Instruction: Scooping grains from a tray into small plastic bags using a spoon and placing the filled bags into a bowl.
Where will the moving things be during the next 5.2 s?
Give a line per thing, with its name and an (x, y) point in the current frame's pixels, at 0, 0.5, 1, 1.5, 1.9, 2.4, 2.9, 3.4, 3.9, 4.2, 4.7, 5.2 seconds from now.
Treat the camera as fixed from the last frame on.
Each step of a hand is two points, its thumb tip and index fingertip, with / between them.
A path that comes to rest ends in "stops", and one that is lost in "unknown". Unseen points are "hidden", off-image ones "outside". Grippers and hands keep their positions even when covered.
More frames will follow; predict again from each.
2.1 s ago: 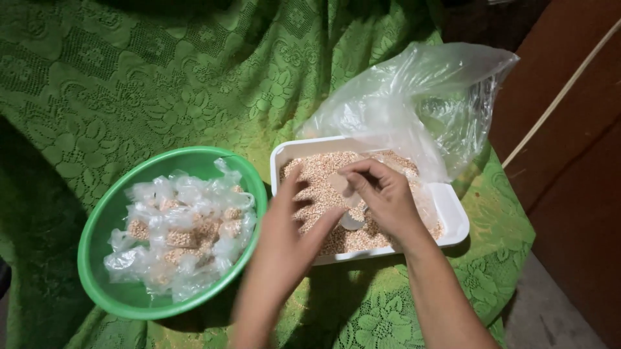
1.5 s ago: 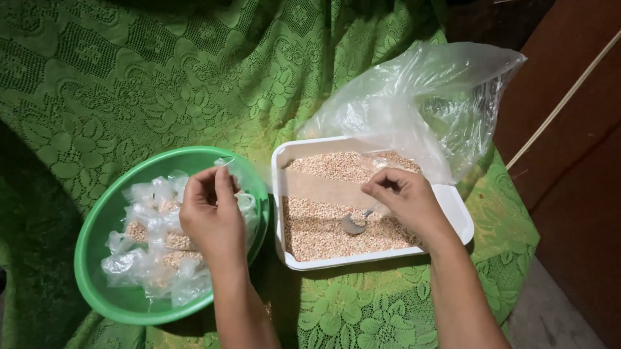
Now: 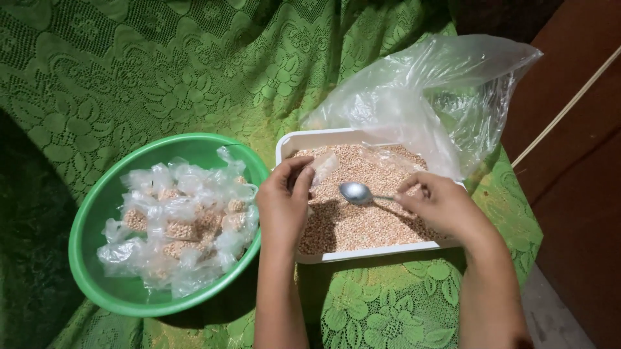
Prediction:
metal spoon: (376, 197) (367, 162) (386, 191) (411, 180) (423, 173) (415, 174) (428, 165) (404, 195) (433, 167) (412, 176) (412, 174) (416, 189)
small clear plastic bag: (318, 173) (322, 170) (321, 182) (333, 193) (340, 194) (345, 197) (338, 191) (332, 188) (332, 189) (340, 195) stops
left hand: (307, 171)/(311, 160) (308, 167)/(317, 169) (307, 170)/(319, 173) (321, 170)/(331, 200) (325, 172)/(332, 205) (332, 175)/(338, 212) (327, 170)/(333, 204) (320, 167)/(338, 194) (317, 167)/(335, 197) (330, 173)/(338, 201) (332, 175)/(326, 212) (329, 170)/(324, 206)
right hand: (402, 205)/(401, 198) (388, 158)/(385, 160) (411, 168)/(401, 178) (441, 160)/(425, 166) (466, 149)/(448, 156) (453, 148)/(432, 160) (468, 148)/(452, 152) (425, 168)/(413, 177) (462, 159)/(446, 162) (446, 162)/(429, 167) (445, 153)/(432, 160) (435, 166)/(426, 178)

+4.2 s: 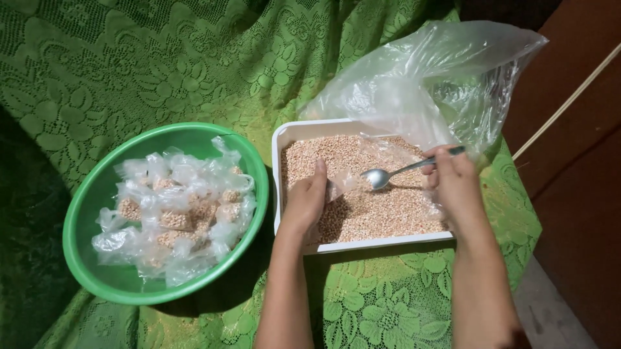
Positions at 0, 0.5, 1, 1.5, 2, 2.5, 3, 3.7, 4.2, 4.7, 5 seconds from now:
metal spoon: (409, 167) (409, 164) (414, 179) (431, 159) (420, 174) (432, 159) (417, 148) (384, 178) (360, 200) stops
small clear plastic bag: (337, 186) (340, 189) (339, 184) (340, 186) (338, 185) (340, 185) (337, 179) (384, 165) (388, 178) (432, 169) (459, 168)
left hand: (327, 163)/(336, 192) (328, 165)/(322, 202) (326, 160)/(320, 197) (328, 162)/(322, 199) (325, 161)/(319, 196) (327, 162)/(317, 197) (326, 157)/(326, 189) (389, 179)/(391, 174) (401, 198)/(395, 170) (388, 184)/(382, 205) (395, 194)/(387, 206)
right hand: (445, 153)/(428, 158) (443, 143)/(430, 150) (433, 157)/(424, 169) (477, 137)/(460, 145) (446, 150)/(434, 162) (478, 139)/(461, 148) (443, 142)/(432, 142) (400, 150)/(396, 145) (395, 160)/(409, 147) (490, 139)/(515, 144) (562, 136)/(574, 141)

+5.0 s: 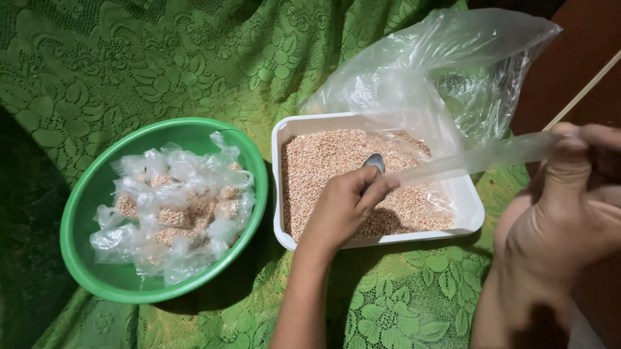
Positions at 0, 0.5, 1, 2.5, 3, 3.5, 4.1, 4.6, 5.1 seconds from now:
metal spoon: (375, 164) (375, 164) (375, 164) (375, 164) (375, 164) (358, 196) (406, 156) (414, 147) (370, 152)
small clear plastic bag: (461, 163) (355, 177) (357, 166) (196, 171) stops
small clear plastic bag: (406, 147) (406, 147) hidden (398, 145) (351, 151) (210, 191) (281, 163) (291, 157) (302, 158)
left hand: (395, 189)/(387, 201) (322, 153)/(322, 154) (367, 162)/(359, 154) (317, 146)/(307, 143) (338, 138)/(341, 139) (151, 140)/(171, 129) (273, 142)/(279, 135) (281, 132)/(299, 151) (293, 144)/(302, 143)
right hand: (572, 128)/(585, 134) (418, 192)/(406, 179) (390, 152)/(397, 135) (396, 177)/(395, 162) (370, 178)/(359, 169) (369, 197)/(359, 194) (417, 155)/(413, 153) (431, 150)/(422, 144) (396, 158)/(384, 152)

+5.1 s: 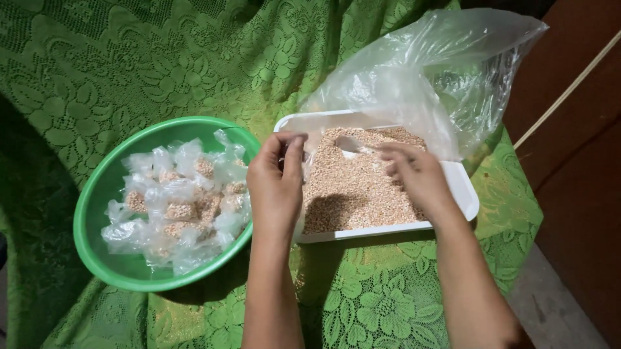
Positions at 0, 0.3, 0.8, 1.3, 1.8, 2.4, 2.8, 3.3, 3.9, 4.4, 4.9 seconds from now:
metal spoon: (371, 148) (414, 147) (405, 159) (400, 158) (348, 187) (412, 160) (424, 154) (425, 153) (416, 156) (439, 140) (421, 152)
small clear plastic bag: (305, 155) (301, 148) (297, 149) (306, 146) (307, 167) (331, 173) (337, 177) (338, 176) (344, 175) (329, 168) (334, 168)
left hand: (297, 141)/(305, 140) (293, 134)/(308, 158) (302, 140)/(299, 145) (293, 134)/(309, 158) (308, 147)/(308, 150) (314, 144)/(320, 187) (323, 147)/(332, 188) (322, 147)/(329, 190) (330, 147)/(327, 191) (305, 139)/(341, 168) (308, 138)/(344, 172)
right hand: (396, 154)/(384, 149) (442, 150)/(434, 146) (432, 144)/(415, 154) (431, 147)/(416, 154) (373, 165)/(364, 172) (443, 148)/(432, 152) (470, 133)/(453, 143) (471, 132)/(454, 142) (459, 134)/(443, 143) (482, 128)/(466, 135) (447, 150)/(437, 148)

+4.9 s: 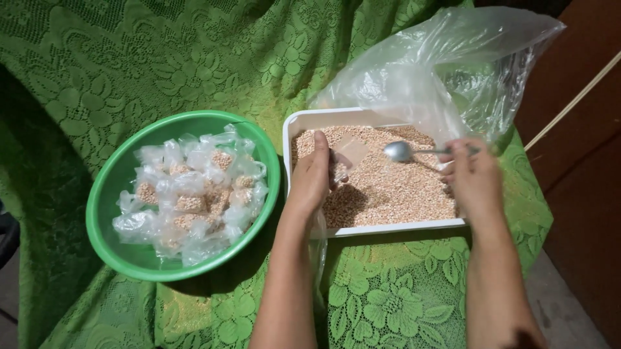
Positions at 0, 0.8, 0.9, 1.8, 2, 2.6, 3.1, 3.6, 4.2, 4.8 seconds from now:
metal spoon: (429, 151) (428, 149) (426, 149) (395, 160) stops
small clear plastic bag: (342, 165) (351, 173) (350, 171) (338, 183) (353, 172) (400, 162) (344, 169) (354, 155) (369, 155) (286, 174)
left hand: (317, 134)/(351, 169) (331, 142)/(335, 186) (331, 142)/(332, 183) (342, 113)/(356, 116) (366, 100)/(381, 107) (374, 192)/(369, 181) (335, 142)/(334, 144) (347, 148)/(340, 138) (371, 157)/(365, 153) (248, 126)/(231, 133)
right hand: (455, 149)/(445, 148) (474, 130)/(455, 139) (466, 132)/(448, 142) (449, 131)/(462, 113) (408, 118)/(413, 94) (450, 135)/(444, 115) (378, 192)/(368, 192) (372, 160)/(380, 130) (381, 154)/(382, 149) (458, 126)/(459, 120)

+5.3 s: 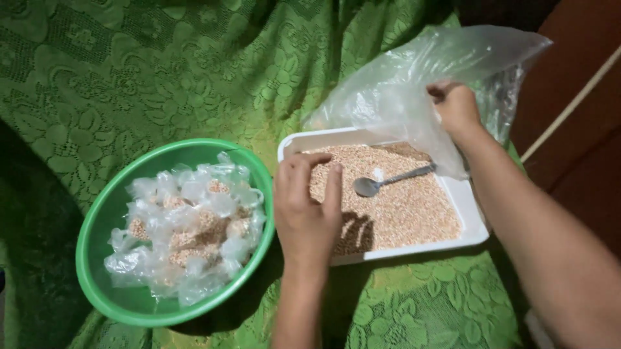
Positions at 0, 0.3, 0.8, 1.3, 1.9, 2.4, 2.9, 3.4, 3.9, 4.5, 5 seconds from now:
large clear plastic bag: (431, 87) (429, 89) (448, 89) (443, 101) (435, 107) stops
bunch of small clear plastic bags: hidden hidden hidden (507, 164) (355, 180) (362, 175) (354, 184) stops
small clear plastic bag: hidden hidden hidden hidden hidden hidden (376, 199) (379, 187) (393, 161) (361, 187) (369, 200)
left hand: (337, 170)/(330, 161) (339, 168)/(330, 159) (329, 170)/(320, 160) (313, 172)/(312, 167) (329, 182)/(318, 169) (349, 198)/(335, 183) (366, 194)/(361, 174) (367, 195)/(357, 194) (371, 192)/(367, 202) (352, 193)/(356, 195) (353, 196)/(356, 190)
right hand: (438, 92)/(433, 85) (425, 81)/(420, 74) (451, 85)/(447, 79) (509, 136)/(508, 113) (370, 164)/(370, 140) (396, 197)/(389, 160) (368, 183)/(359, 168) (369, 182)/(366, 168) (378, 163)/(372, 163) (365, 179)/(355, 175) (357, 191)/(355, 175)

